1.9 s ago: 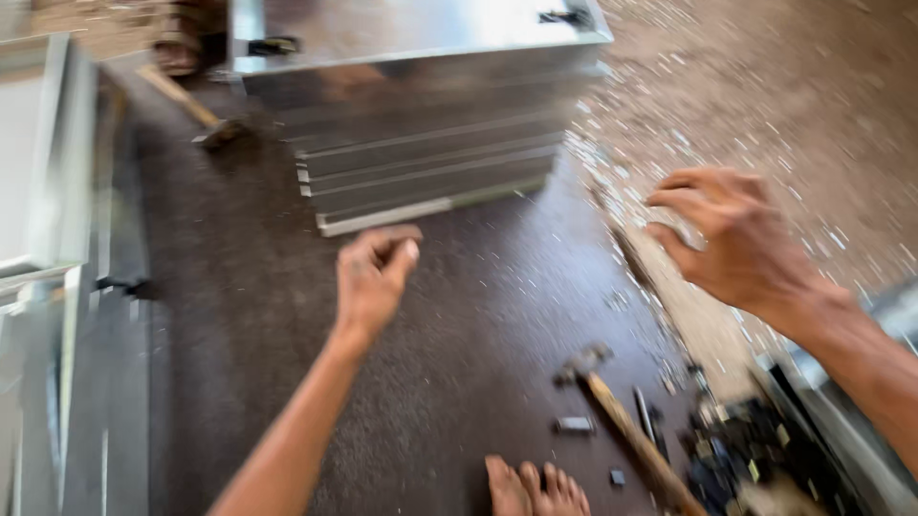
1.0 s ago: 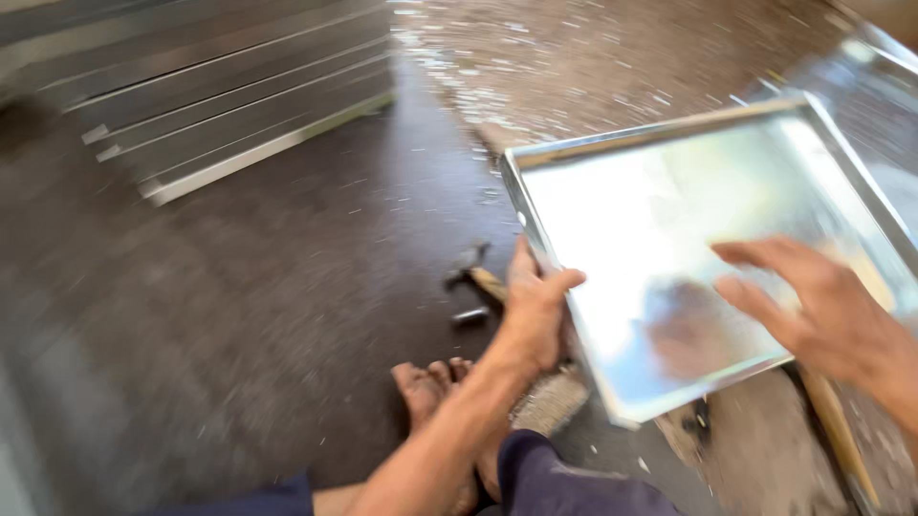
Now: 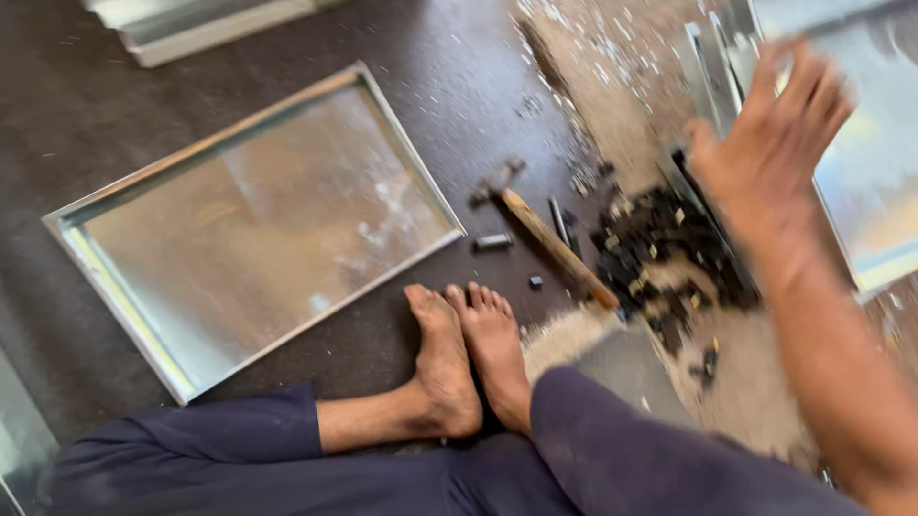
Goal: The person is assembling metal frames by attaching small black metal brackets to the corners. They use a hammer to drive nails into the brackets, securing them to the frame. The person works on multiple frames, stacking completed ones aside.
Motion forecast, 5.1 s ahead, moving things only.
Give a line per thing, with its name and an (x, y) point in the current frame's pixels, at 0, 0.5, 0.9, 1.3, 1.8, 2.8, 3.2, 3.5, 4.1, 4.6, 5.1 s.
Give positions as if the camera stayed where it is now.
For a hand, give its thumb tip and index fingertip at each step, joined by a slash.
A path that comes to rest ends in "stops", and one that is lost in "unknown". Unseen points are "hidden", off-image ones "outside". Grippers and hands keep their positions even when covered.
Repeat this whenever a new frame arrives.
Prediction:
shallow sheet-metal tray: (258, 229) (258, 229) (258, 229) (258, 229) (258, 229) (273, 222) (247, 236) (244, 234) (242, 244) stops
wooden-handled hammer: (542, 236) (542, 236) (542, 236) (542, 236) (520, 218) (540, 251) (559, 289) (570, 292) stops
black latch bracket: hidden hidden hidden hidden hidden hidden hidden hidden (364, 246) (356, 253) (344, 158)
thin steel punch: hidden hidden hidden hidden hidden hidden (394, 278) (375, 286) hidden hidden hidden
left hand: (472, 354)/(483, 307) (483, 357)/(485, 310) (489, 361)/(484, 317) (440, 320)/(426, 279) (385, 248)/(352, 195) (397, 251)/(369, 167) (416, 277)/(396, 278) (407, 286)/(390, 284) (371, 273)/(352, 229) (350, 271)/(345, 255) (327, 176)/(329, 157)
right hand: (695, 129)/(753, 64) (770, 168)/(817, 128) (464, 320)/(466, 293) (697, 171)/(723, 155) (558, 250)/(562, 233) (558, 291)/(565, 252) (590, 297)/(597, 283) (621, 275)/(627, 269) (493, 276)/(472, 254) (527, 133)/(533, 117) (533, 105)/(532, 108)

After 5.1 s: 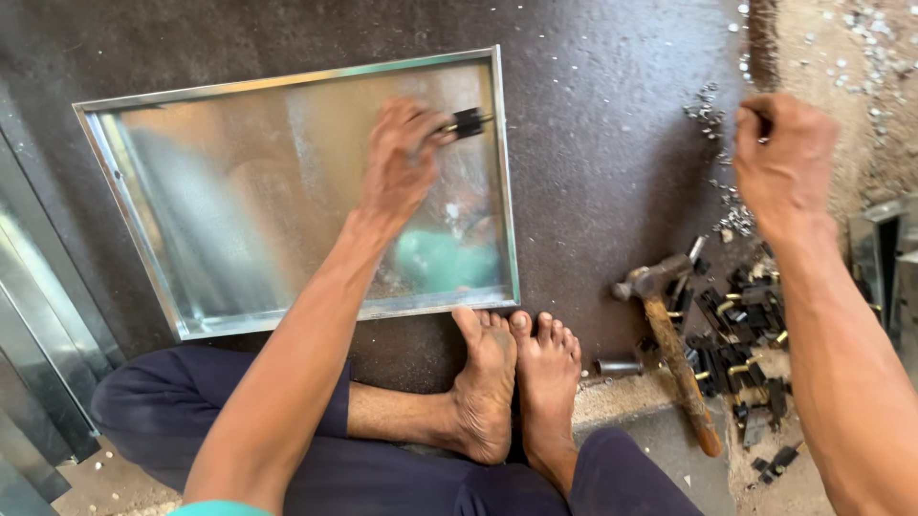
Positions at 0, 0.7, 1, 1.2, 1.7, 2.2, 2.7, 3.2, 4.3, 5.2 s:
wooden-handled hammer: (671, 348) (671, 348) (671, 348) (671, 348) (659, 336) (646, 269) (571, 172) (738, 206) (635, 269) (674, 236)
black latch bracket: (465, 123) (464, 75) (472, 88) (465, 93) (485, 113) (477, 137) (469, 142) (496, 164) stops
thin steel punch: hidden (427, 135) (434, 141) (442, 142) (460, 138) (469, 137) (479, 137) hidden (524, 82) (503, 81)
left hand: (438, 140)/(447, 119) (464, 137)/(457, 113) (473, 139)/(464, 114) (475, 138)/(466, 112) (491, 134)/(482, 114) (497, 141)/(485, 129) (497, 134)/(481, 132) (499, 136)/(488, 110) (517, 100)/(525, 66) (513, 85)/(519, 71)
right hand: (751, 110)/(746, 111) (523, 102)/(528, 72) (496, 136)/(511, 140) (502, 129)/(515, 130) (655, 348)/(696, 336) (629, 326)/(643, 308) (581, 235)/(588, 264) (722, 283)/(697, 309) (651, 331)/(638, 363) (683, 288)/(667, 322)

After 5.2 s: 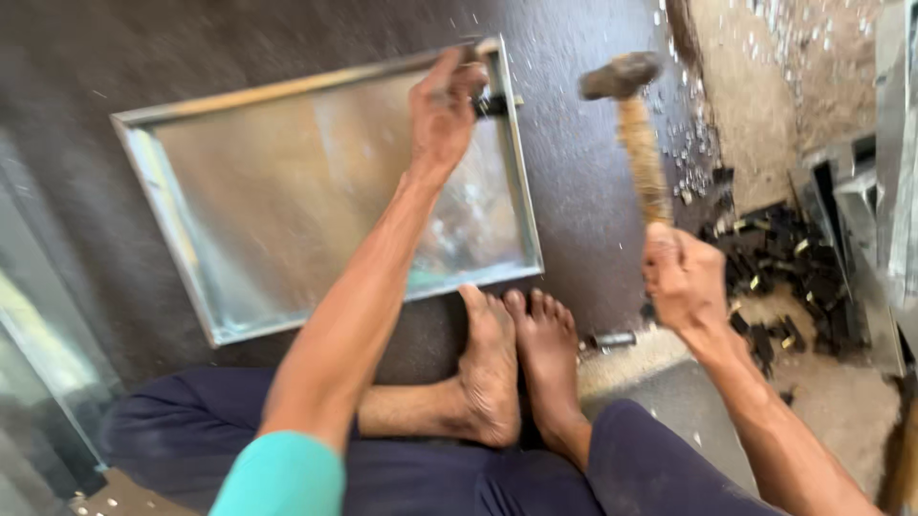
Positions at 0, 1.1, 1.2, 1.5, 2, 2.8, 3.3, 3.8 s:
shallow sheet-metal tray: (337, 193) (337, 193) (337, 193) (337, 193) (337, 193) (327, 194) (308, 156) (334, 176)
wooden-handled hammer: (644, 165) (638, 165) (755, 105) (577, 132) (623, 213) (640, 277) stops
black latch bracket: (492, 106) (492, 106) (492, 106) (492, 106) (492, 106) (492, 106) (485, 40) (459, 72)
thick steel cylinder punch: (612, 340) (501, 74) (503, 73) (499, 68) (509, 67) (595, 320) stops
thin steel punch: (470, 60) hidden hidden hidden hidden (387, 291) (262, 193) (399, 288)
left hand: (479, 62)/(484, 50) (484, 88)/(493, 54) (483, 88)/(495, 57) (479, 89)/(495, 46) (505, 95)/(512, 64) (415, 306)/(395, 294) (353, 170)/(320, 183) (428, 278)/(411, 279)
right hand: (659, 218)/(650, 257) (657, 223)/(650, 258) (734, 194)/(699, 213) (616, 195)/(618, 238) (629, 269)/(634, 280) (670, 151)/(677, 153) (478, 89)/(472, 81) (649, 261)/(672, 231)

